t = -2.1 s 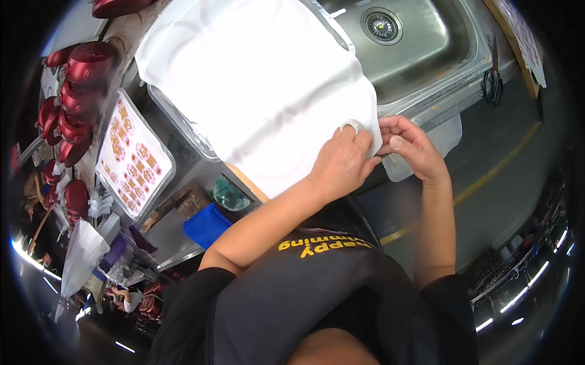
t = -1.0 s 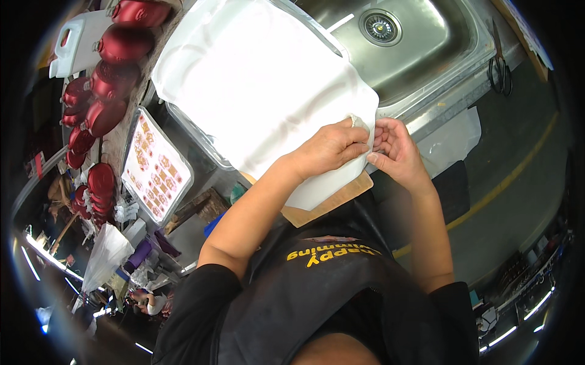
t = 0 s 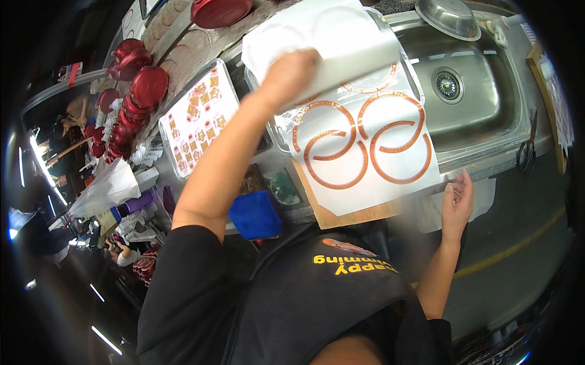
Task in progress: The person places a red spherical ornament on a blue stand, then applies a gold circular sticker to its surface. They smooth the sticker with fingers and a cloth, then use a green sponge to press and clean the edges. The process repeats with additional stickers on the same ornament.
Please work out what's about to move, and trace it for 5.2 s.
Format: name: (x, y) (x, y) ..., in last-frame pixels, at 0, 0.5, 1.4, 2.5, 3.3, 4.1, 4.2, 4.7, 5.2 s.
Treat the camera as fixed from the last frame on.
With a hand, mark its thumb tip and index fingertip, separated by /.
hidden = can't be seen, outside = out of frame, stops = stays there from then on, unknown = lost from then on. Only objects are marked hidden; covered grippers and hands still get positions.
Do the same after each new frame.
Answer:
white cover paper sheet: (329, 47) (304, 23) hidden hidden hidden hidden hidden hidden hidden
round red bottle: hidden hidden hidden hidden (149, 77) (232, 204) (233, 198) (238, 197) (234, 201)
flat green scraper: (284, 187) (284, 187) (284, 187) (284, 187) (363, 207) hidden hidden hidden hidden
left hand: (313, 65)/(314, 60) (296, 49)/(296, 46) (373, 220)/(396, 218) (227, 220)/(222, 212) (154, 75)/(131, 86) (214, 204)/(221, 185) (215, 198)/(221, 179) (216, 195)/(222, 172) (219, 199)/(224, 176)
right hand: (449, 188)/(462, 169) (440, 165)/(447, 144) (485, 172)/(490, 143) (307, 188)/(290, 172) (373, 193)/(382, 158) (266, 214)/(248, 200) (270, 211)/(252, 197) (240, 96)/(222, 93) (242, 35)/(254, 24)

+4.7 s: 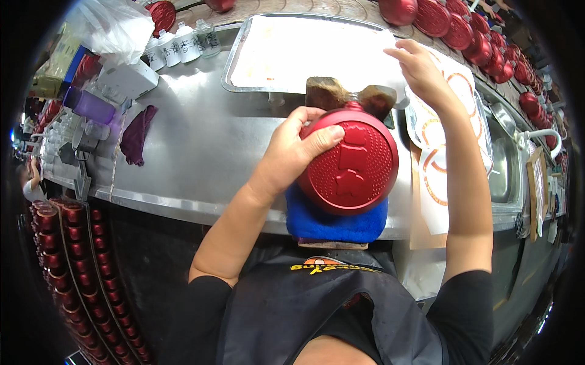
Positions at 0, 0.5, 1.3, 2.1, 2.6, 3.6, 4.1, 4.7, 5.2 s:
left hand: (340, 129)/(329, 117) (343, 137)/(331, 123) (332, 136)/(319, 114) (350, 182)/(301, 117) (348, 183)/(301, 120) (351, 141)/(316, 109) (334, 142)/(318, 114) (355, 183)/(311, 110) (352, 184)/(315, 112)
right hand: (406, 68)/(386, 52) (389, 38)/(400, 41) (436, 91)/(439, 89) (364, 141)/(375, 136) (360, 144)/(372, 136) (373, 142)/(378, 117) (367, 169)/(389, 122) (362, 181)/(392, 124) (361, 182)/(393, 125)

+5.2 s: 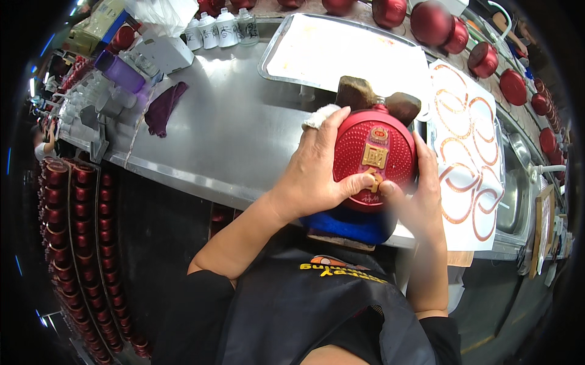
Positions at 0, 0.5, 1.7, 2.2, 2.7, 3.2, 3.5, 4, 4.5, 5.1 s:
flat green scraper: hidden hidden hidden hidden (430, 145) (425, 210) (359, 210) (371, 169) (445, 196) hidden
left hand: (369, 183)/(344, 109) (377, 139)/(355, 109) (384, 142)/(356, 112) (383, 140)/(355, 111) (364, 206)/(367, 145) (373, 214)/(391, 174) (343, 217)/(332, 176) (350, 212)/(319, 151) (366, 226)/(391, 200) (346, 232)/(360, 218)
right hand: (378, 183)/(415, 134) (376, 186)/(415, 135) (377, 187)/(416, 134) (379, 186)/(416, 134) (417, 144)/(426, 125) (401, 202)/(410, 190) (375, 194)/(372, 189) (383, 184)/(379, 182) (449, 187)/(446, 167) (467, 98)/(461, 84)

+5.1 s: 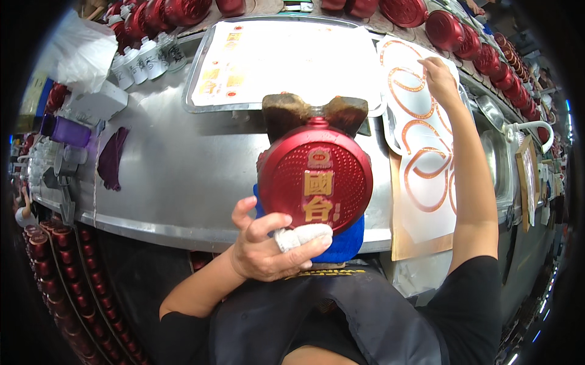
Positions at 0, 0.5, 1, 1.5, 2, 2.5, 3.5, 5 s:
curved gold ring decal: (399, 51) (395, 40) (480, 151) (495, 280) (494, 122) (495, 91) (308, 331) (297, 144)
flat green scraper: hidden hidden (465, 59) (492, 152) (456, 129) (448, 133) (421, 148) hidden
left hand: (312, 258)/(322, 241) (309, 249)/(319, 247) (342, 186)/(344, 148) (476, 141)/(455, 131) unknown
right hand: (426, 70)/(416, 57) (404, 44)/(408, 42) (446, 51)/(456, 53) (459, 158)/(456, 142) (435, 133)/(433, 113) (434, 127)/(434, 114) (387, 184)/(388, 183) (359, 141)/(370, 143)

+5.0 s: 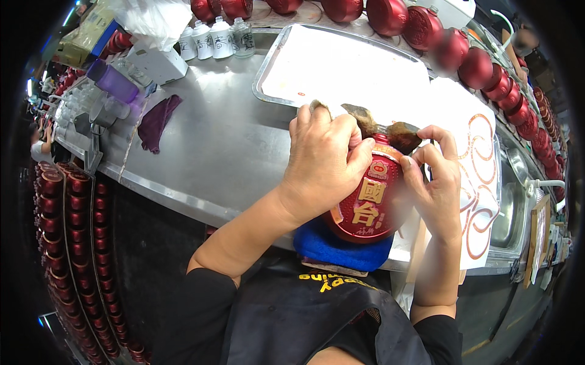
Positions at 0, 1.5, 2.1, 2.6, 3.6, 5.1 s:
curved gold ring decal: (380, 150) (377, 150) (375, 148) (358, 152) stops
left hand: (367, 144)/(351, 145) (365, 145)/(349, 146) (358, 143)/(344, 143) (351, 156)/(338, 148) (352, 157)/(351, 138) (347, 165)/(346, 142)
right hand: (407, 164)/(416, 168) (394, 174)/(392, 151) (392, 173)/(391, 145) (388, 173)/(384, 146) stops

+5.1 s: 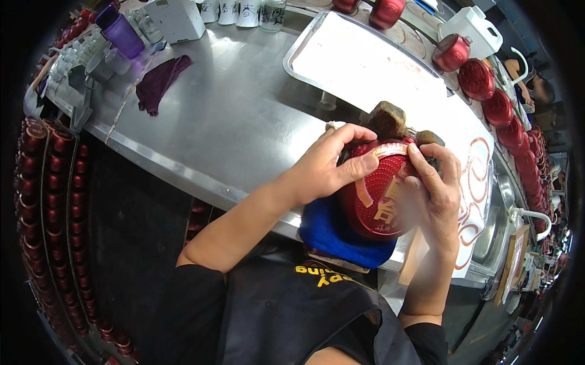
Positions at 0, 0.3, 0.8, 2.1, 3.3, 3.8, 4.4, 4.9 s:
flat green scraper: hidden hidden hidden hidden hidden (469, 193) (383, 224) (447, 200)
left hand: (375, 161)/(370, 138) (368, 195)/(363, 139) (369, 160)/(370, 139) (365, 183)/(362, 139) (362, 203)/(357, 138) (359, 208)/(354, 137) (355, 198)/(345, 144) (360, 208)/(349, 144)
right hand: (407, 178)/(411, 151) (408, 177)/(410, 149) (407, 177)/(411, 150) (405, 180)/(409, 148) (410, 173)/(410, 144) (453, 185)/(474, 153) (389, 231)/(383, 214) (440, 208)/(445, 182)

